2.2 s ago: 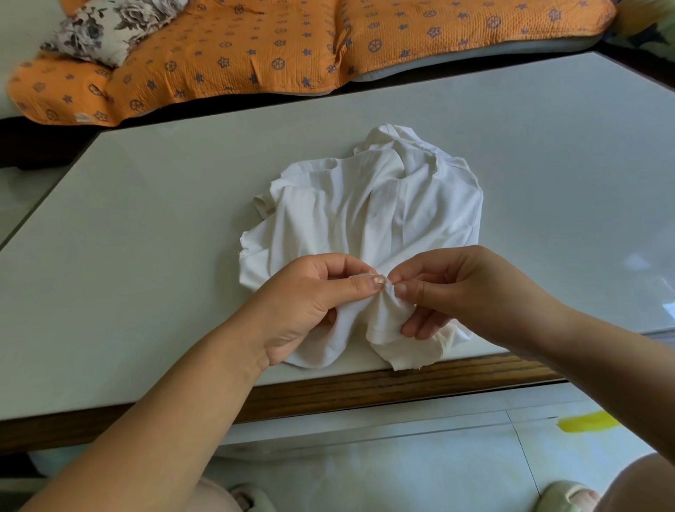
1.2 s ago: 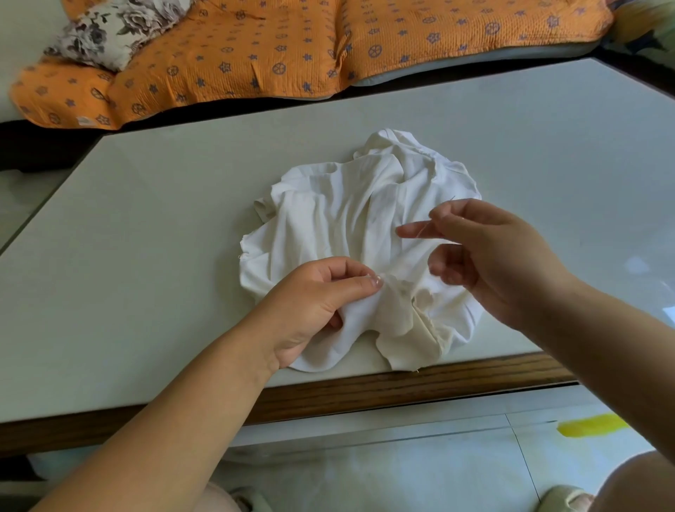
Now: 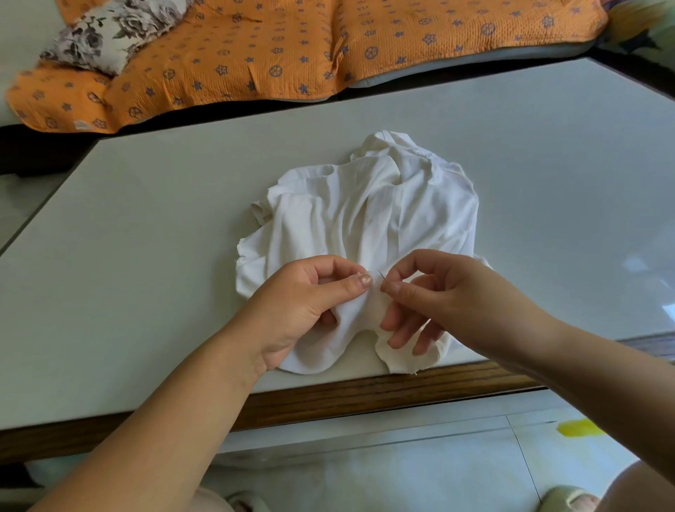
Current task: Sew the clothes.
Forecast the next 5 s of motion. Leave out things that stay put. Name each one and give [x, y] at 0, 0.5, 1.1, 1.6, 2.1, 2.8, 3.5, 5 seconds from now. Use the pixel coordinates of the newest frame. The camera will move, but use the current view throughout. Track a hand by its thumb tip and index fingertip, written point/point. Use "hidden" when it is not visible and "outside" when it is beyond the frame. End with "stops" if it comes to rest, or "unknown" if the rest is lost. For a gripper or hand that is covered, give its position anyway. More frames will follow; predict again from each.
sewing needle with white thread: [383, 277] [375, 284] [375, 287] [380, 278] [380, 276] [403, 236] [447, 174] [378, 287]
right hand: [388, 283]/[387, 295] [384, 291]/[380, 299] [384, 293]/[379, 300] [384, 281]/[381, 288] [381, 279]/[382, 281] [409, 235]/[401, 248] [438, 190]/[434, 193] [404, 294]/[386, 298]

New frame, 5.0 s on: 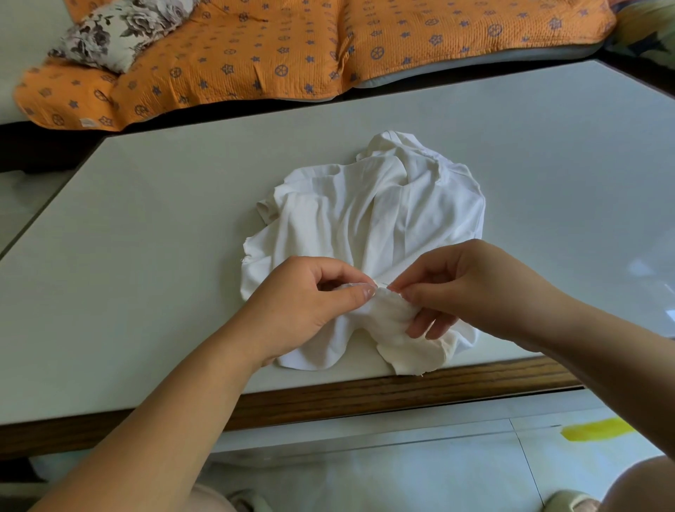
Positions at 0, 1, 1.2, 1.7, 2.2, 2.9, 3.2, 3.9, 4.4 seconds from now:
sewing needle with white thread: [385, 287] [388, 293] [385, 291] [380, 277] [392, 259] [457, 196] [499, 156] [448, 199] [413, 256]
left hand: [372, 288]/[379, 287] [375, 289]/[381, 287] [377, 292]/[384, 291] [381, 286]/[386, 287] [384, 285]/[391, 285] [381, 284]/[392, 286] [382, 292]/[389, 294] [383, 289]/[388, 293] [370, 300]/[366, 305]
right hand: [411, 294]/[393, 298] [405, 303]/[393, 306] [394, 300]/[384, 305] [391, 284]/[383, 281] [394, 259]/[394, 266] [451, 206]/[455, 204] [483, 173]/[485, 171] [442, 211]/[440, 218] [417, 272]/[416, 276]

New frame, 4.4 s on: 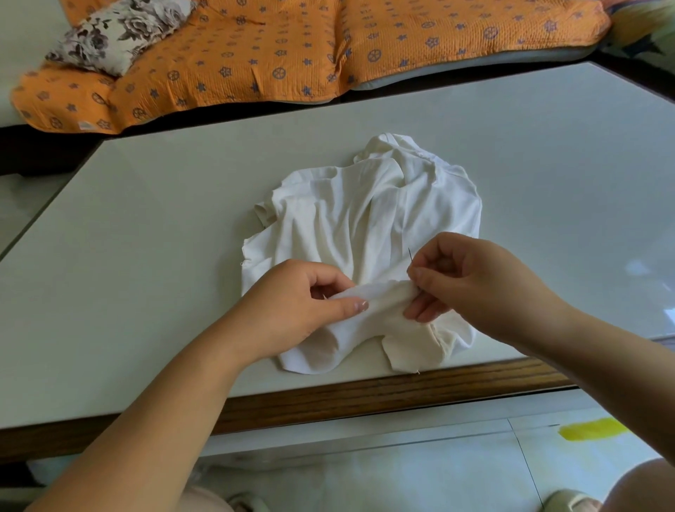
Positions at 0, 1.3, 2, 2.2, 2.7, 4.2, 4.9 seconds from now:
white garment: [364, 245] [343, 251] [365, 233] stops
sewing needle with white thread: [410, 258] [413, 246] [412, 225] [402, 226] [385, 251] [376, 264] [378, 256]
left hand: [367, 302]/[364, 307] [365, 281]/[365, 281] [380, 252]/[383, 251] [365, 253]/[371, 253] [366, 253]/[372, 256] [372, 259]/[374, 259] [376, 274]/[387, 264]
right hand: [414, 274]/[414, 278] [421, 262]/[417, 268] [419, 237]/[415, 242] [409, 238]/[405, 244] [391, 265]/[387, 271] [387, 273]/[380, 278] [387, 266]/[386, 267]

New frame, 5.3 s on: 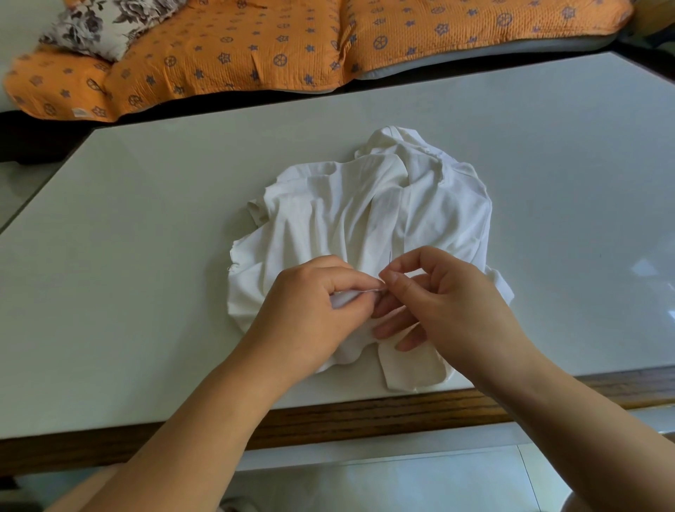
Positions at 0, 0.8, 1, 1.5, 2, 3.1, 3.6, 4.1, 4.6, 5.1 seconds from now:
sewing needle with white thread: [388, 264] [492, 153] [505, 143] [387, 284] [378, 295] [365, 283] [389, 253] [488, 187] [403, 245] [362, 296]
left hand: [371, 290]/[386, 284] [381, 299]/[392, 295] [380, 299]/[389, 298] [369, 295]/[377, 291] [364, 290]/[371, 290] [368, 292]/[366, 288] [371, 296]/[372, 291] [366, 304]/[370, 302] [370, 298]/[371, 296] [348, 292]/[355, 290]
right hand: [389, 270]/[382, 278] [474, 171]/[474, 175] [484, 162]/[485, 166] [400, 283]/[388, 288] [404, 301]/[380, 306] [384, 296]/[371, 296] [398, 251]/[392, 260] [470, 202]/[466, 204] [404, 254]/[398, 263] [372, 307]/[363, 315]

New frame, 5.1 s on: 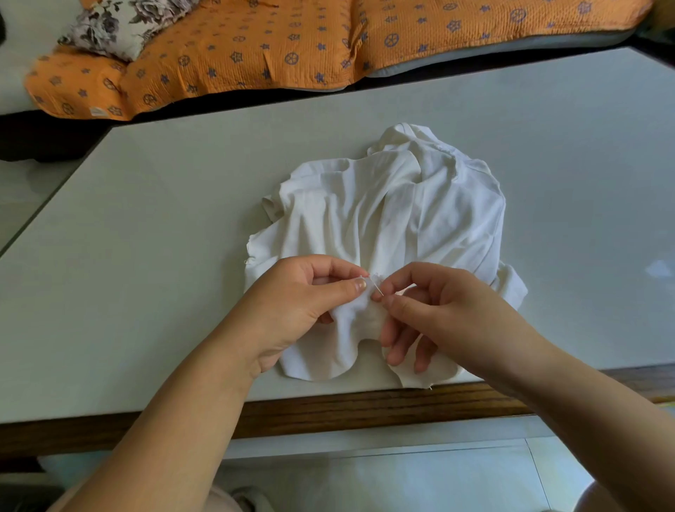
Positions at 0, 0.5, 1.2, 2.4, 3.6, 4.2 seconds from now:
sewing needle with white thread: [378, 288] [376, 292] [380, 286] [474, 182] [384, 293] [386, 294]
left hand: [363, 285]/[370, 283] [363, 284]/[365, 280] [383, 289]/[380, 280] [387, 296]/[395, 289] [370, 291]/[376, 287] [369, 290]/[375, 287]
right hand: [387, 299]/[379, 307] [388, 303]/[373, 305] [381, 289]/[380, 299] [471, 188]/[472, 189] [404, 297]/[390, 304] [400, 302]/[390, 305]

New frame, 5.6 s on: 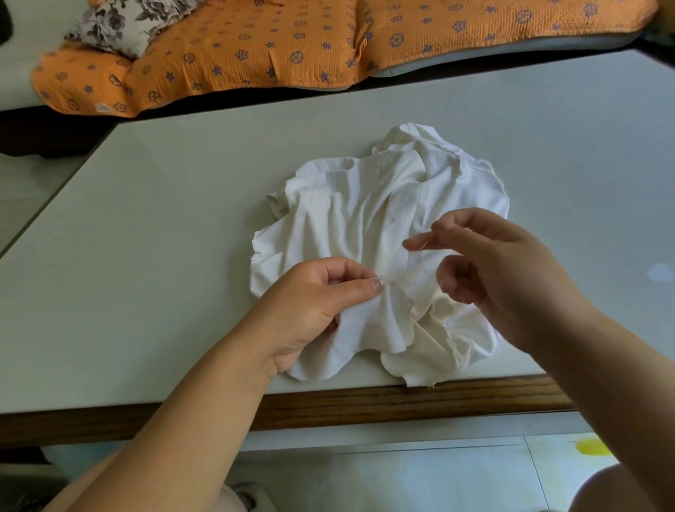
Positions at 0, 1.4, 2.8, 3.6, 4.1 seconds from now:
sewing needle with white thread: [439, 223] [381, 282] [386, 271] [480, 199] [500, 173]
left hand: [382, 287]/[382, 287] [373, 278]/[374, 279] [381, 279]/[393, 273] [395, 292]/[401, 286] [394, 297]/[400, 292]
right hand: [441, 225]/[436, 235] [392, 292]/[378, 299] [391, 277]/[391, 282] [470, 210]/[462, 213] [480, 187]/[476, 195]

